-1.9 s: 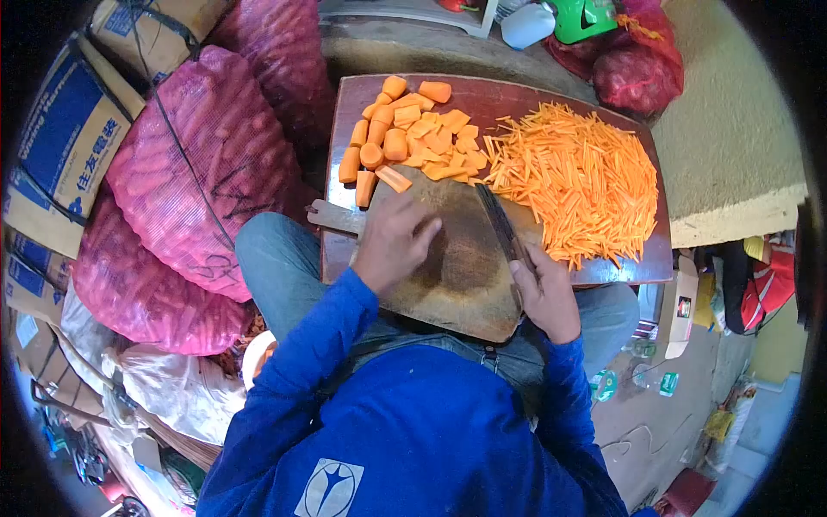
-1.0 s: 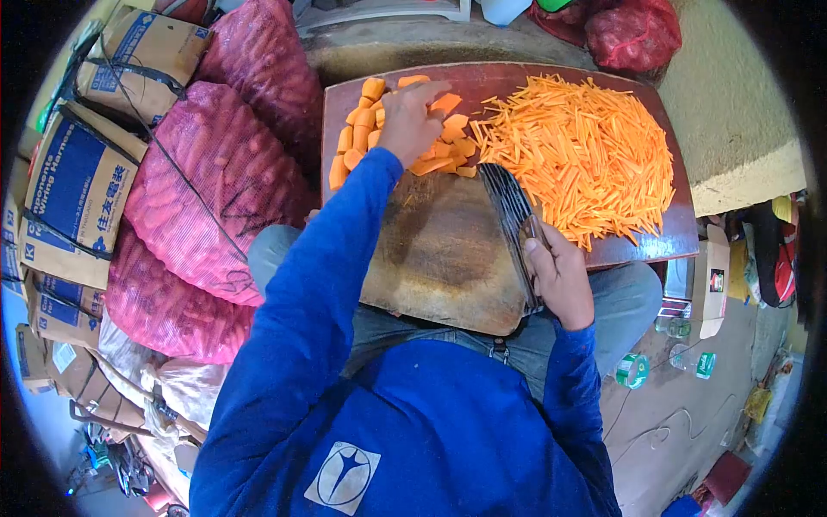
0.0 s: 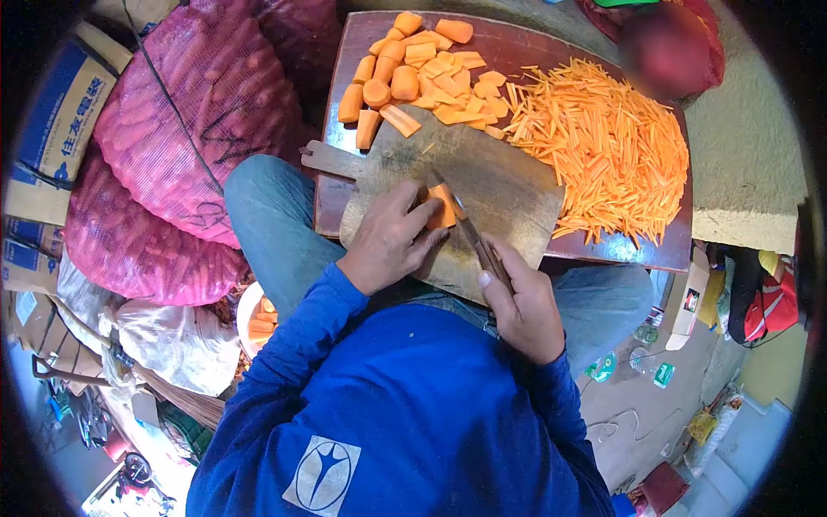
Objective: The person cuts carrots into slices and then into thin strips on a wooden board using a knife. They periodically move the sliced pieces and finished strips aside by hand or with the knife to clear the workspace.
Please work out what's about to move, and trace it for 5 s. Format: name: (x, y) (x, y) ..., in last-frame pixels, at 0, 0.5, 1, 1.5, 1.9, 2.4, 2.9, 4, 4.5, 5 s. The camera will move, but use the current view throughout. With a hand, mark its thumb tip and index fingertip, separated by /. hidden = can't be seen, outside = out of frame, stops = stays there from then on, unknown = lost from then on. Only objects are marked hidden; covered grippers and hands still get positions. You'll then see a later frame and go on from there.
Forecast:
cleaver knife with wooden handle: (467, 226) (464, 237) (458, 222) (458, 222) (450, 208) (451, 212) (453, 220) (446, 219) (441, 213) (438, 214)
left hand: (440, 235)/(437, 202) (443, 235)/(444, 203) (445, 233)/(443, 204) (440, 234)/(441, 202) (438, 235)/(438, 205) (426, 235)/(435, 207) stops
right hand: (480, 278)/(484, 239) (471, 292)/(478, 247) (468, 271)/(471, 233) (469, 275)/(473, 237) (461, 255)/(464, 220) (458, 260)/(464, 224) (462, 269)/(467, 237) (459, 266)/(460, 235) (454, 262)/(459, 233) (452, 262)/(456, 237)

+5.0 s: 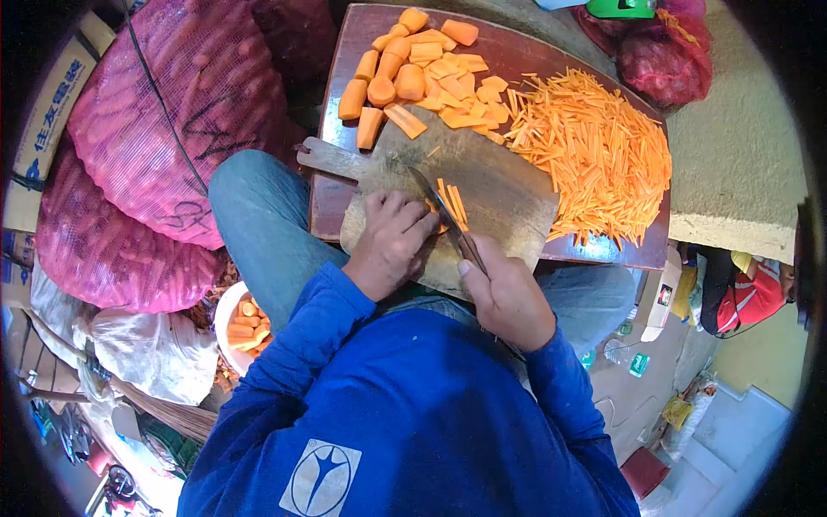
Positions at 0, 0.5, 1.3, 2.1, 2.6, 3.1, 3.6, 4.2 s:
cleaver knife with wooden handle: (448, 220) (450, 220) (446, 217) (446, 217) (453, 223) (452, 208) (441, 219) (515, 197)
small bunch of carrot strips: (452, 203) (452, 203) (452, 203) (452, 203) (452, 203) (452, 203) (452, 203) (523, 193)
left hand: (424, 240)/(435, 216) (419, 244)/(435, 215) (420, 240)/(432, 217) (417, 242)/(430, 219) (417, 242)/(430, 219) (422, 233)/(428, 217) (411, 231)/(417, 221) (394, 249)/(399, 235)
right hand: (464, 268)/(465, 243) (466, 265)/(466, 244) (465, 267)/(461, 244) (460, 263)/(459, 250) (467, 265)/(464, 255) (470, 264)/(468, 238) (477, 266)/(473, 250) (511, 248)/(527, 224)

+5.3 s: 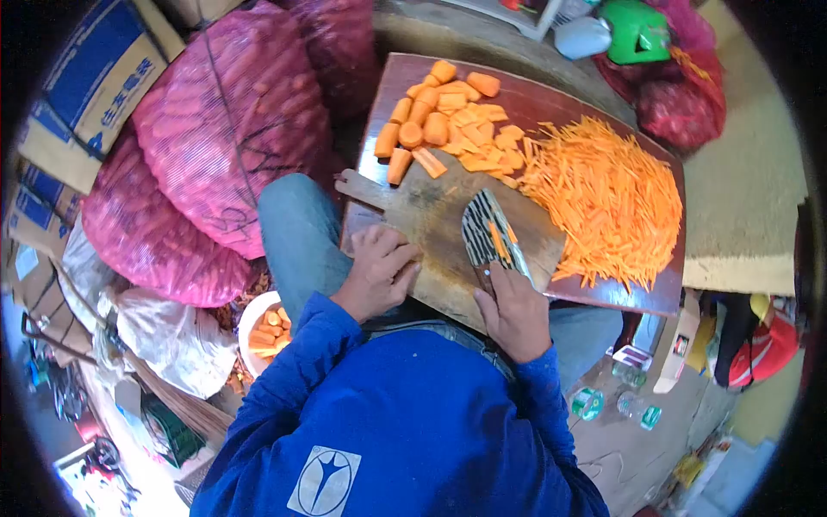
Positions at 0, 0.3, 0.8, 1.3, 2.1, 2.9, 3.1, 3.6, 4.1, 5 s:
small bunch of carrot strips: (500, 237) (503, 243) (503, 243) (503, 243) (503, 243) (503, 243) (503, 243) (503, 243) (501, 240) (541, 224)
left hand: (413, 266)/(417, 251) (403, 244)/(399, 226) (372, 207)/(346, 198) (364, 222)/(342, 193) (362, 226)/(346, 195) (364, 226)/(343, 196) (355, 226)/(334, 196) (427, 272)/(434, 250) (467, 291)/(481, 269) (467, 289)/(481, 270)
right hand: (478, 296)/(491, 266) (513, 265)/(523, 247) (574, 291)/(561, 318) (583, 283)/(572, 296) (559, 291)/(548, 314) (570, 293)/(547, 318) (558, 324)/(556, 321) (492, 324)/(510, 311) (496, 274)/(499, 256) (524, 256)/(524, 241)

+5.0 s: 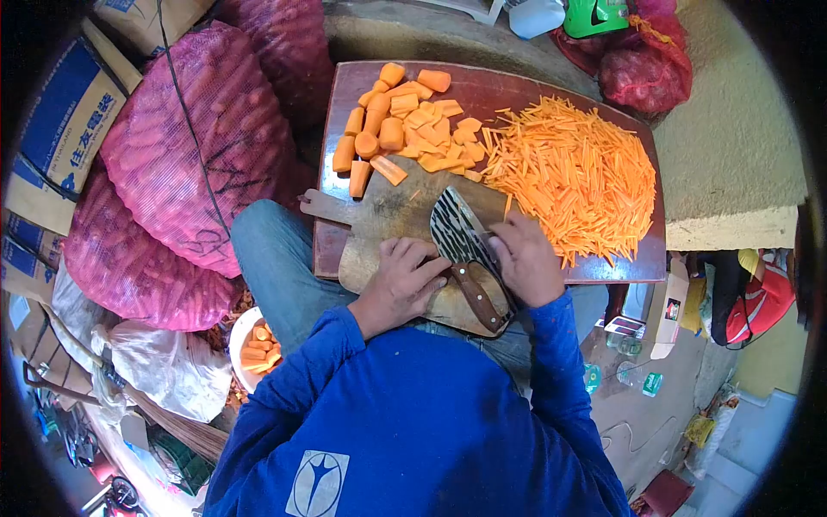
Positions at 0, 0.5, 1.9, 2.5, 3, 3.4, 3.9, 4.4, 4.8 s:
cleaver knife with wooden handle: (465, 248) (465, 248) (472, 254) (535, 204) (622, 186) (521, 221) (518, 249) (549, 234) (504, 230)
left hand: (440, 284)/(451, 263) (439, 284)/(450, 263) (438, 281)/(447, 242) (438, 282)/(447, 243) (438, 283)/(446, 247) (439, 271)/(441, 249) (498, 235)/(504, 212) (549, 216)/(560, 203) (498, 174)/(506, 159)
right hand: (494, 243)/(492, 228) (527, 233)/(528, 220) (482, 319)/(481, 272) (545, 244)/(555, 221) (642, 203)/(625, 192) (531, 264)/(541, 244) (489, 288)/(500, 264) (519, 267)/(533, 244) (497, 279)/(511, 253)

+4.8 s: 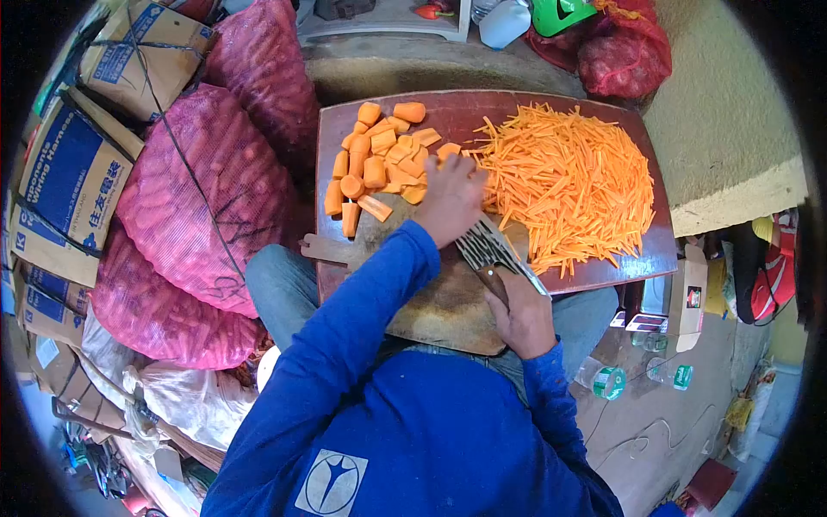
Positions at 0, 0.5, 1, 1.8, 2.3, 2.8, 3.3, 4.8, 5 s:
cleaver knife with wooden handle: (491, 249) (484, 248) (485, 246) (455, 284) (443, 298) (435, 294) (428, 286) (425, 282) (425, 278)
flat carrot slice: hidden (424, 164) (431, 166) (425, 274) (418, 270) (419, 271) (426, 281) stops
left hand: (479, 195)/(485, 178) (430, 181)/(434, 153) (439, 188)/(444, 147) (423, 293)/(424, 267) (413, 300)/(422, 276) (414, 298)/(420, 275) (417, 303)/(422, 282) stops
right hand: (488, 298)/(499, 272) (483, 297)/(494, 274) (486, 296)/(493, 275) (464, 321)/(469, 281) (460, 347)/(465, 310) (453, 338)/(453, 307) (446, 331)/(447, 300) (441, 320)/(440, 292) (447, 324)/(448, 295)

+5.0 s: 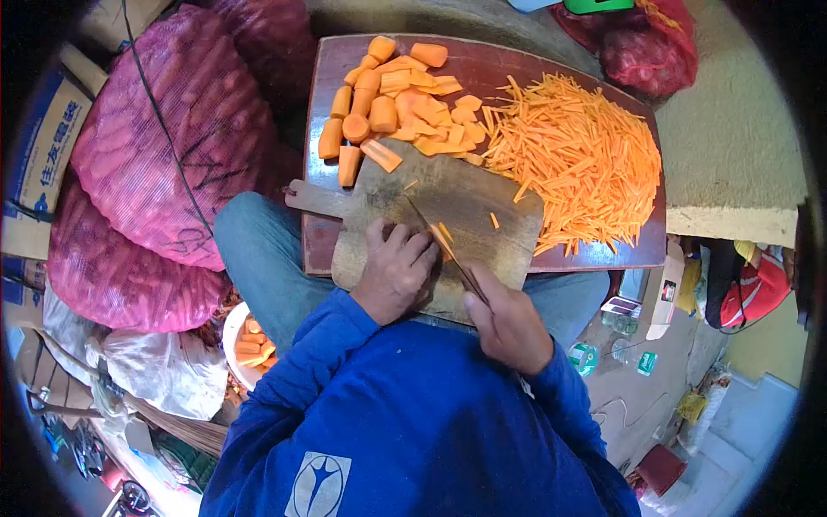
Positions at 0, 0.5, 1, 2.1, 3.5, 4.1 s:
cleaver knife with wooden handle: (443, 246) (449, 254) (440, 253) (429, 256) (500, 226) (497, 223)
left hand: (426, 270)/(433, 247) (423, 273)/(435, 248) (426, 272)/(430, 252) (407, 240)/(401, 240) (400, 142)/(398, 105) (396, 224)/(386, 198)
right hand: (465, 300)/(467, 267) (468, 304)/(469, 271) (456, 298)/(457, 264) (453, 304)/(449, 271) (508, 265)/(511, 235) (512, 261)/(509, 237)

